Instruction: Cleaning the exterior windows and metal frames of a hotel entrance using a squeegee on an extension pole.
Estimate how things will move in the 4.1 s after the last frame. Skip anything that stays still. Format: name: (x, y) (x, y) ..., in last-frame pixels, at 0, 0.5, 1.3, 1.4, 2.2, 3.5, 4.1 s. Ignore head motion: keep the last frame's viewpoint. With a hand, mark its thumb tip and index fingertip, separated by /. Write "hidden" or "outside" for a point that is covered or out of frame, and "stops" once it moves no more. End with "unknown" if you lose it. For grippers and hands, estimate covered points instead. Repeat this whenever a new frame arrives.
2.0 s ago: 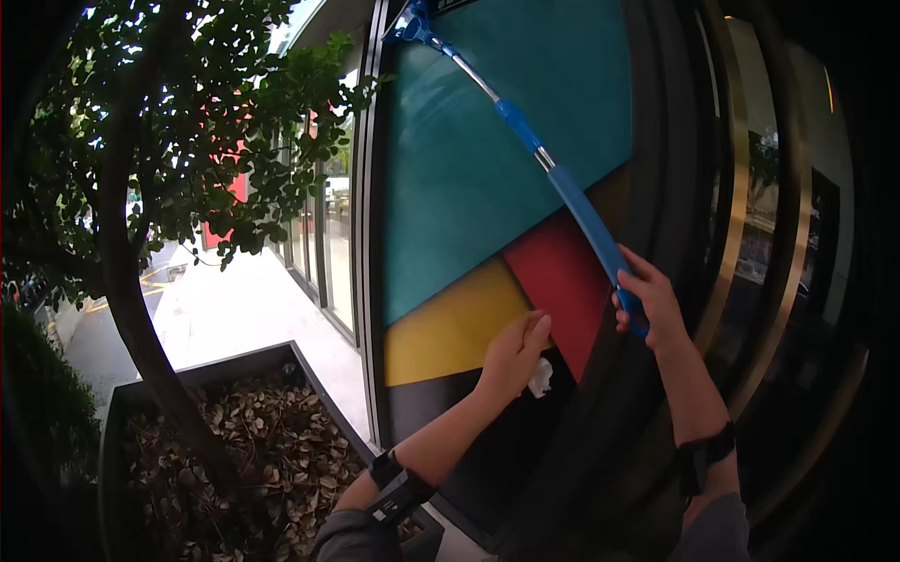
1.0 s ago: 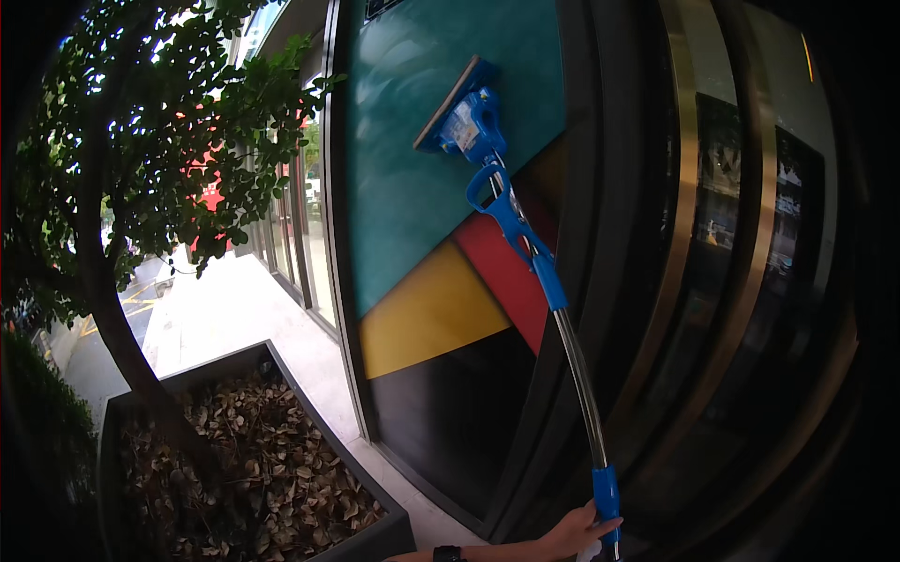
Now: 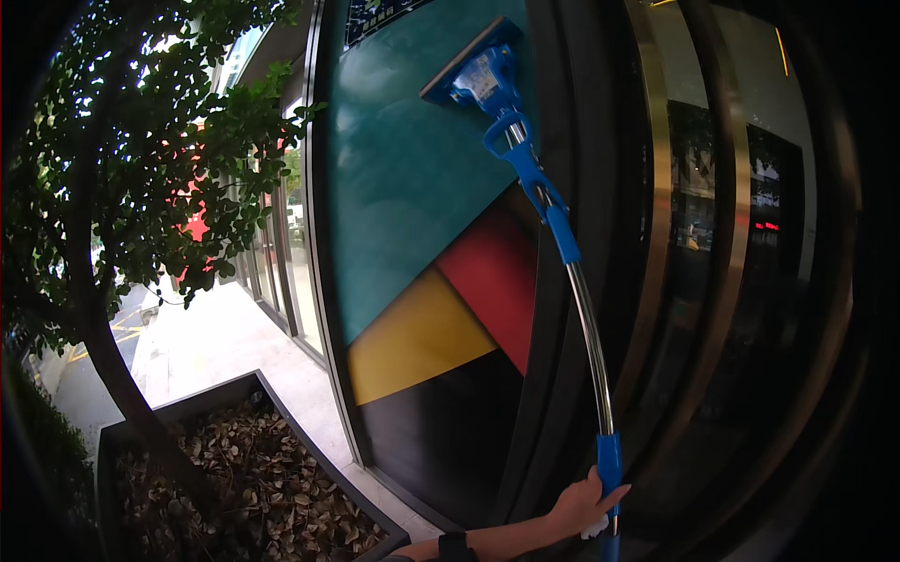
blue sponge mop with telescopic pole: (609, 448) (465, 224) outside outside outside outside outside
crumpled white tissue: (595, 527) (493, 308) outside hidden outside outside outside
left hand: (623, 490)/(599, 480) (498, 260)/(491, 279) outside unknown
right hand: outside (545, 481)/(561, 459) unknown

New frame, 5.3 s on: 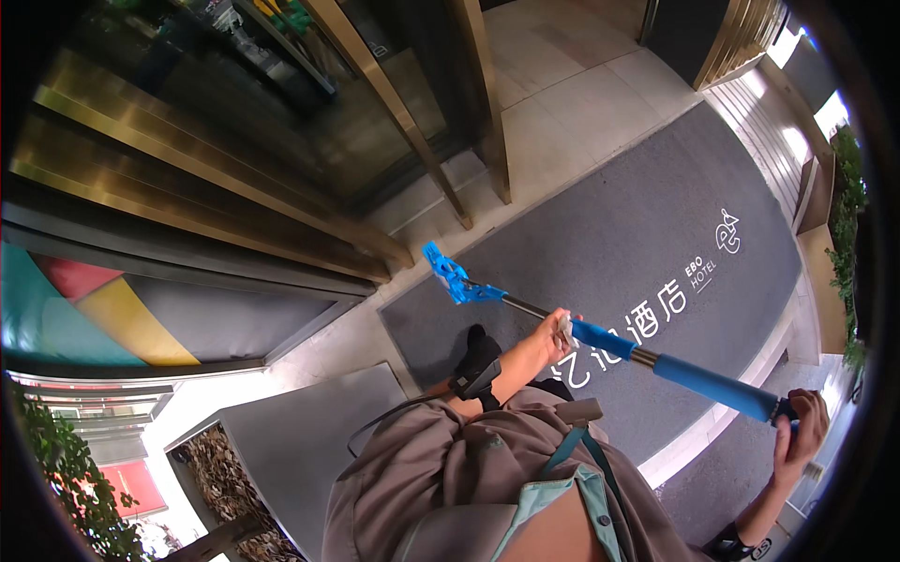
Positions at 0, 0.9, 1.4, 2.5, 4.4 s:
blue sponge mop with telescopic pole: (579, 330) (415, 218) (401, 231) (495, 168) (395, 211)
crumpled white tissue: (567, 330) (446, 250) (430, 255) (538, 199) (438, 235)
left hand: (566, 311)/(571, 317) (432, 223)/(440, 232) (408, 239)/(419, 240) (522, 176)/(531, 180) (410, 225)/(420, 227)
right hand: (779, 416)/(795, 405) (406, 123)/(422, 142) (423, 155)/(431, 158) (458, 83)/(475, 96) (369, 96)/(384, 93)

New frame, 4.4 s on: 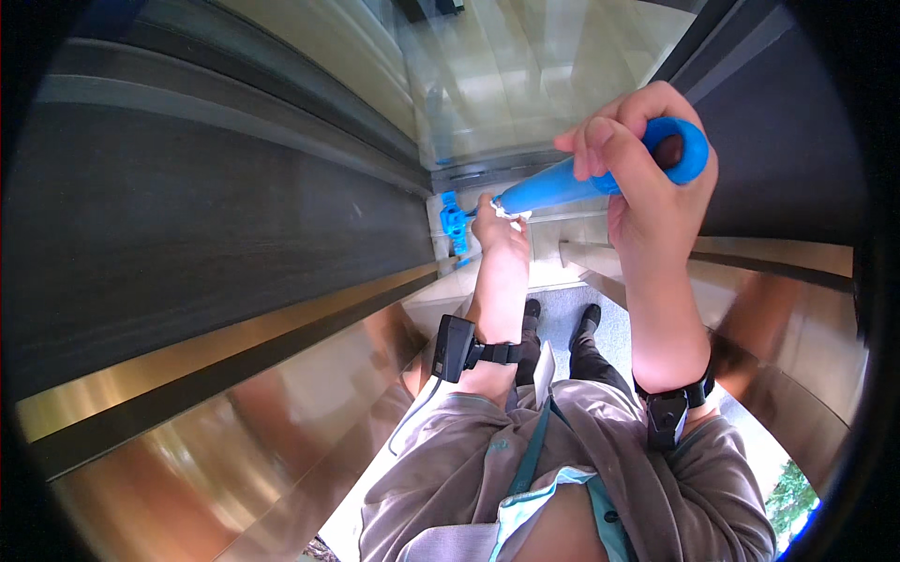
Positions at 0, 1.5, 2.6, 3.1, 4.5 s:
blue sponge mop with telescopic pole: (502, 204) (570, 284) (560, 303) (581, 285) (762, 252)
crumpled white tissue: (512, 215) (564, 300) (515, 309) (529, 292) (699, 260)
left hand: (486, 191)/(496, 198) (571, 266)/(569, 282) (544, 295)/(533, 313) (558, 272)/(545, 285) (716, 250)/(711, 257)
right hand: (601, 134)/(623, 148) (654, 402)/(676, 403) (652, 473)/(665, 477) (675, 446)/(695, 446) (827, 362)/(830, 365)

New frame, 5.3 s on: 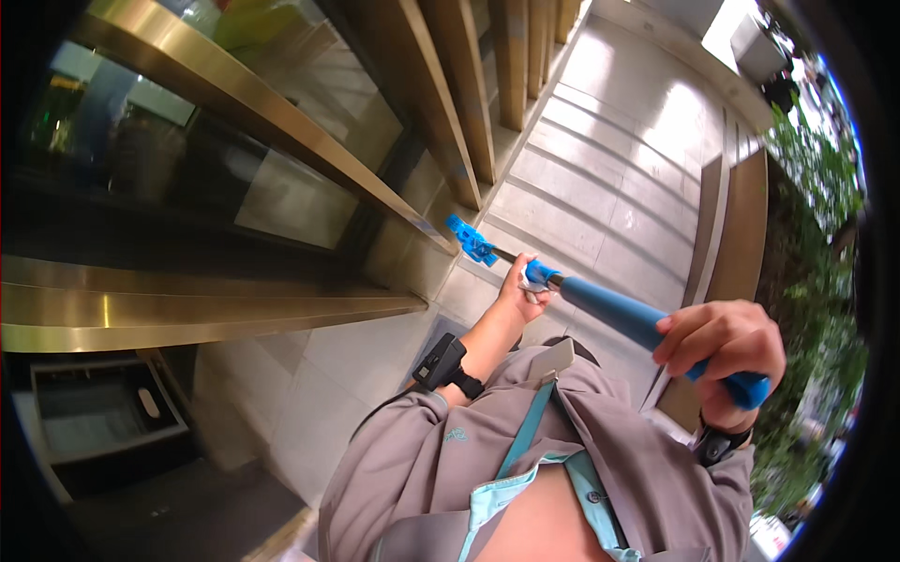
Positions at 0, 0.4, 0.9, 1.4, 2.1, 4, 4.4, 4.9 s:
blue sponge mop with telescopic pole: (536, 271) (508, 224) (548, 248) (479, 263) (392, 237) (383, 197) (413, 186) (460, 224)
crumpled white tissue: (532, 287) (523, 236) (570, 254) (493, 266) (417, 232) (411, 211) (441, 198) (489, 235)
left hand: (530, 252)/(534, 265) (509, 205)/(518, 221) (544, 231)/(555, 244) (472, 244)/(481, 257) (394, 218)/(403, 220) (376, 200)/(397, 206) (411, 181)/(427, 189) (474, 220)/(469, 223)
right hand: (703, 369)/(712, 372) (700, 199)/(716, 162) (652, 140)/(654, 114) (604, 263)/(611, 241) (367, 171)/(355, 163) (313, 118)/(307, 102) (346, 106)/(349, 65) (583, 264)/(590, 237)

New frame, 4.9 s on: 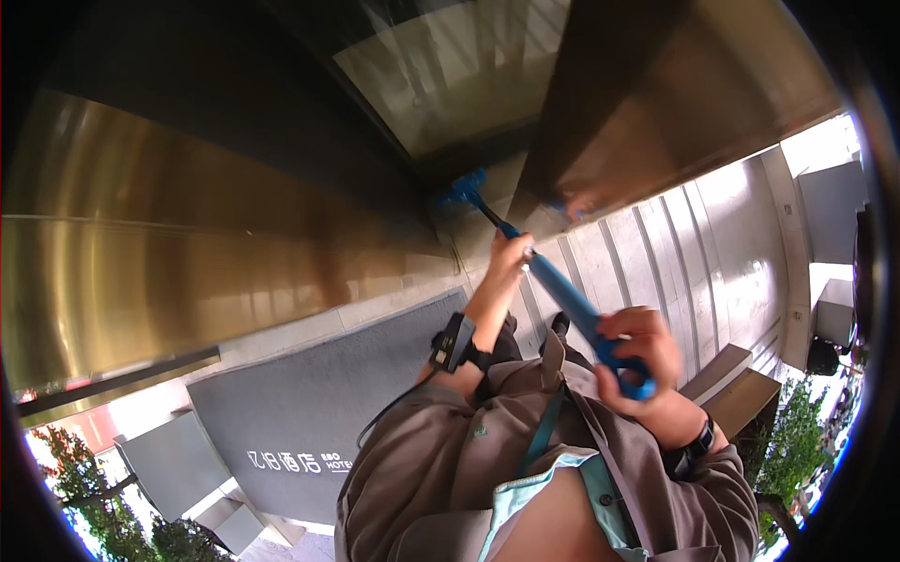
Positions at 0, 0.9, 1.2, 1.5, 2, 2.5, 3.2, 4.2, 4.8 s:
blue sponge mop with telescopic pole: (519, 242) (502, 292) (507, 294) (531, 298) (617, 281) (598, 231) (436, 197) (571, 203) (542, 221)
crumpled white tissue: (527, 256) (506, 325) (496, 320) (515, 319) (601, 301) (581, 257) (449, 221) (564, 239) hidden
left hand: (524, 235)/(519, 234) (513, 303)/(488, 300) (505, 294)/(498, 305) (518, 287)/(512, 298) (611, 267)/(606, 282) (579, 211)/(579, 229) (409, 201)/(430, 200) (543, 193)/(555, 213) (520, 217)/(528, 230)
right hand: (596, 363)/(616, 350) (584, 424)/(582, 415) (603, 416)/(603, 406) (682, 384)/(675, 377) (780, 457)/(810, 399) unknown

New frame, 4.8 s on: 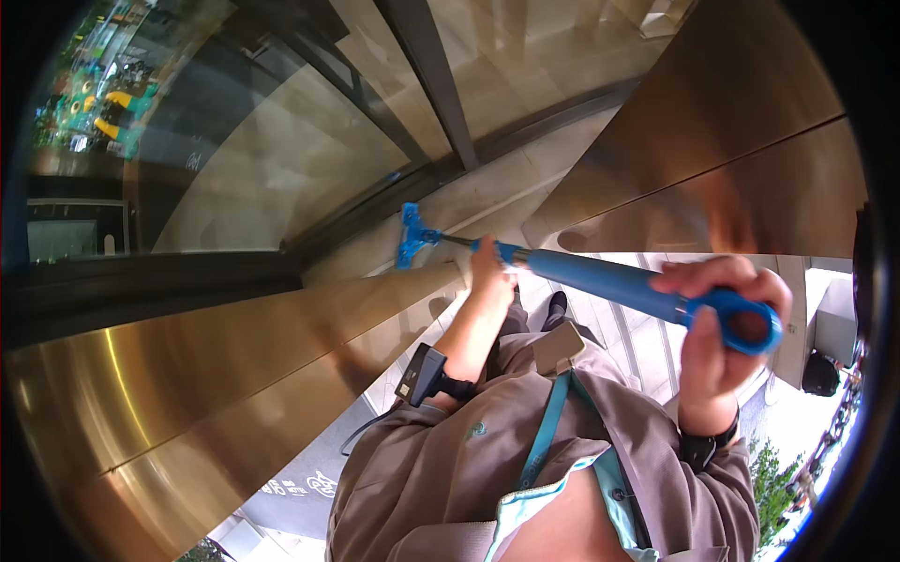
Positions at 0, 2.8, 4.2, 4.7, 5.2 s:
blue sponge mop with telescopic pole: (501, 251) (827, 175) hidden hidden hidden
left hand: (491, 233)/(499, 246) (687, 113)/(698, 132) unknown

